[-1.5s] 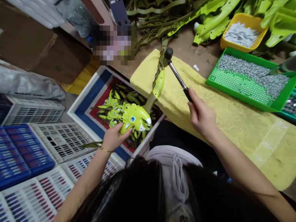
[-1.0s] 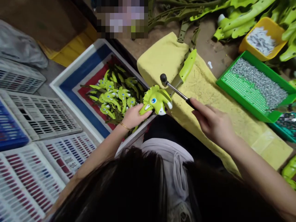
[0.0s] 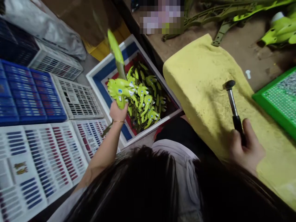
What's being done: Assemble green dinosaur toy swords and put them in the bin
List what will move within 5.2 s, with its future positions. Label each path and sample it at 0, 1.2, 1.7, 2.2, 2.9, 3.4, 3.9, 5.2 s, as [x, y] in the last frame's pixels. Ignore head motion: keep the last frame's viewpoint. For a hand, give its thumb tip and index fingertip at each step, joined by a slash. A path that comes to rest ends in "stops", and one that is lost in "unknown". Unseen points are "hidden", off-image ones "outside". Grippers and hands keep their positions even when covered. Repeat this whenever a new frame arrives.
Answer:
assembled green dinosaur toy sword: [119, 90] [150, 95] hidden hidden hidden hidden hidden hidden
small hammer with black grip: [234, 111] [211, 88] stops
hollow green dinosaur shell half: hidden hidden hidden hidden [281, 173] [286, 163] stops
left hand: [129, 104]/[122, 103] [156, 107]/[155, 101] unknown
right hand: [228, 132]/[243, 121] [202, 134]/[208, 123] outside outside outside outside outside unknown

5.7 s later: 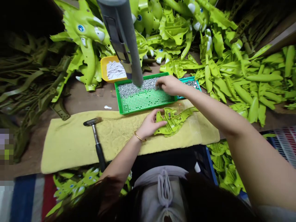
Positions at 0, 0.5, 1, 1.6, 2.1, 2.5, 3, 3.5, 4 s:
hollow green dinosaur shell half: [171, 121] [176, 123] [175, 134] [172, 121] [172, 119] [174, 119] [177, 120] [176, 117] [179, 119]
long olive toy blade: hidden hidden hidden hidden hidden hidden [134, 125] [130, 143] [126, 131]
small flashing LED module: hidden [193, 125] [184, 145] [174, 137] [178, 136] [182, 133] [171, 136] [174, 130] [179, 126]
left hand: [168, 123]/[165, 112] [158, 117]/[159, 108] [170, 121]/[172, 112] [137, 134]/[137, 126] [53, 100]/[46, 97] unknown
right hand: [164, 88]/[157, 91] [183, 126]/[183, 117] [176, 142]/[177, 136] [173, 128]/[176, 129] [176, 127]/[175, 124] [180, 123]/[177, 121] [181, 126]/[176, 122] [176, 124]/[172, 122] [180, 126]/[179, 121]

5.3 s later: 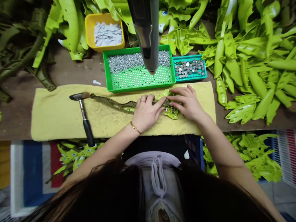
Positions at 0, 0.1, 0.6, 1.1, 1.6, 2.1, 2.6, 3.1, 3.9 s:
hollow green dinosaur shell half: [170, 106] [170, 104] [159, 109] [160, 107] [164, 105] [163, 103] [163, 103] [163, 103] [165, 106]
long olive toy blade: [127, 106] [127, 103] [119, 109] [113, 113] [117, 114] [117, 113] [116, 113] [116, 113] [120, 113]
small flashing LED module: [172, 111] [172, 109] [161, 115] [160, 115] hidden hidden hidden hidden [162, 116]
left hand: [163, 107]/[166, 96] [160, 108]/[163, 98] [112, 106]/[114, 110] [157, 114]/[158, 113] [158, 110]/[156, 108] [156, 113]/[159, 113] [155, 118]/[157, 112] [155, 119]/[160, 114] [161, 126]/[162, 117]
right hand: [169, 103]/[166, 98] [169, 103]/[166, 97] [161, 107]/[159, 102] [161, 116]/[159, 103] [163, 116]/[162, 102] [159, 115]/[159, 113] [161, 118]/[161, 116] [162, 116]/[163, 116] [166, 119]/[167, 118]

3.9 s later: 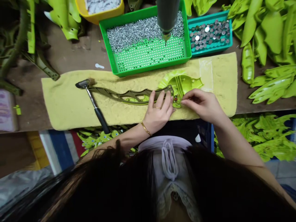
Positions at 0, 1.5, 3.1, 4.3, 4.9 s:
long olive toy blade: [132, 97] [131, 97] [122, 93] [122, 93] [123, 89]
green dinosaur shell half with blue eye: hidden hidden [274, 27] [169, 86] [168, 86]
left hand: [174, 110]/[175, 100] [177, 97]/[173, 101] unknown
right hand: [181, 102]/[181, 101] [181, 103]/[179, 103] [222, 47]/[209, 36] [183, 95]/[177, 71] [179, 96]/[175, 72]

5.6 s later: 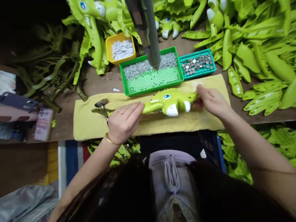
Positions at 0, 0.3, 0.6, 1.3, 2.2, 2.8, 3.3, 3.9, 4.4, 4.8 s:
long olive toy blade: [107, 112] [107, 117] [106, 122] [126, 110] [133, 102] [132, 117] [132, 114] [119, 106] [118, 109] [118, 113]
green dinosaur shell half with blue eye: [167, 102] [167, 100] [183, 94] [167, 107] [183, 102] [180, 108] [182, 109] [170, 108] [172, 105] [175, 104]
long olive toy blade: hidden hidden hidden hidden hidden [284, 72] [292, 62] [280, 50] [259, 53] [255, 55]
left hand: [147, 117]/[145, 108] [145, 112]/[145, 103] [144, 112]/[147, 104] [139, 116]/[144, 111] [187, 110]/[182, 96] [186, 116]/[181, 101] [187, 117]/[183, 100] [176, 117]/[178, 103] [176, 113]/[177, 98] [180, 112]/[180, 99]
right hand: [193, 90]/[193, 101] [181, 103]/[177, 93] [150, 112]/[145, 102] outside unknown

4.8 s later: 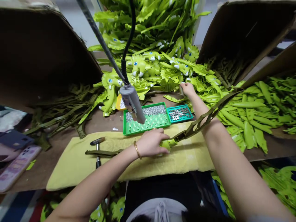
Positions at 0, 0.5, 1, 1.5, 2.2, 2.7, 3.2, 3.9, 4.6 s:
long olive toy blade: [116, 153] [100, 156] [110, 153] [120, 149] [136, 142] [138, 147] [144, 146] [143, 145] [128, 144]
green dinosaur shell half with blue eye: [166, 144] [159, 139] [162, 142] [169, 143] [168, 144] [164, 144] [162, 140] [163, 151] [154, 152]
long olive toy blade: [209, 115] [193, 100] [201, 100] [213, 107] [199, 109] [202, 111] [201, 110] [199, 120] [193, 129]
short olive connector cover: hidden [209, 112] [182, 127] [185, 139] [180, 134] [183, 129] [182, 132] [178, 140] [171, 146]
small hollow green cover piece: hidden [209, 126] [209, 126] [209, 126] [208, 122] [199, 121] [195, 123] [192, 129] hidden
left hand: [169, 152]/[170, 140] [171, 138]/[168, 128] [174, 143]/[171, 132] [180, 152]/[177, 132] [187, 129]/[181, 130] [188, 132]/[186, 119] [187, 134]/[184, 120] [191, 140]/[184, 138] [183, 137]/[179, 140]
right hand: [179, 84]/[179, 88] [205, 113]/[212, 109] [179, 132]/[186, 123] [171, 139]/[171, 140] [207, 123]/[203, 121] [200, 122]/[196, 115] [187, 128]/[187, 124] [242, 130]/[231, 125] [191, 145]/[188, 134]

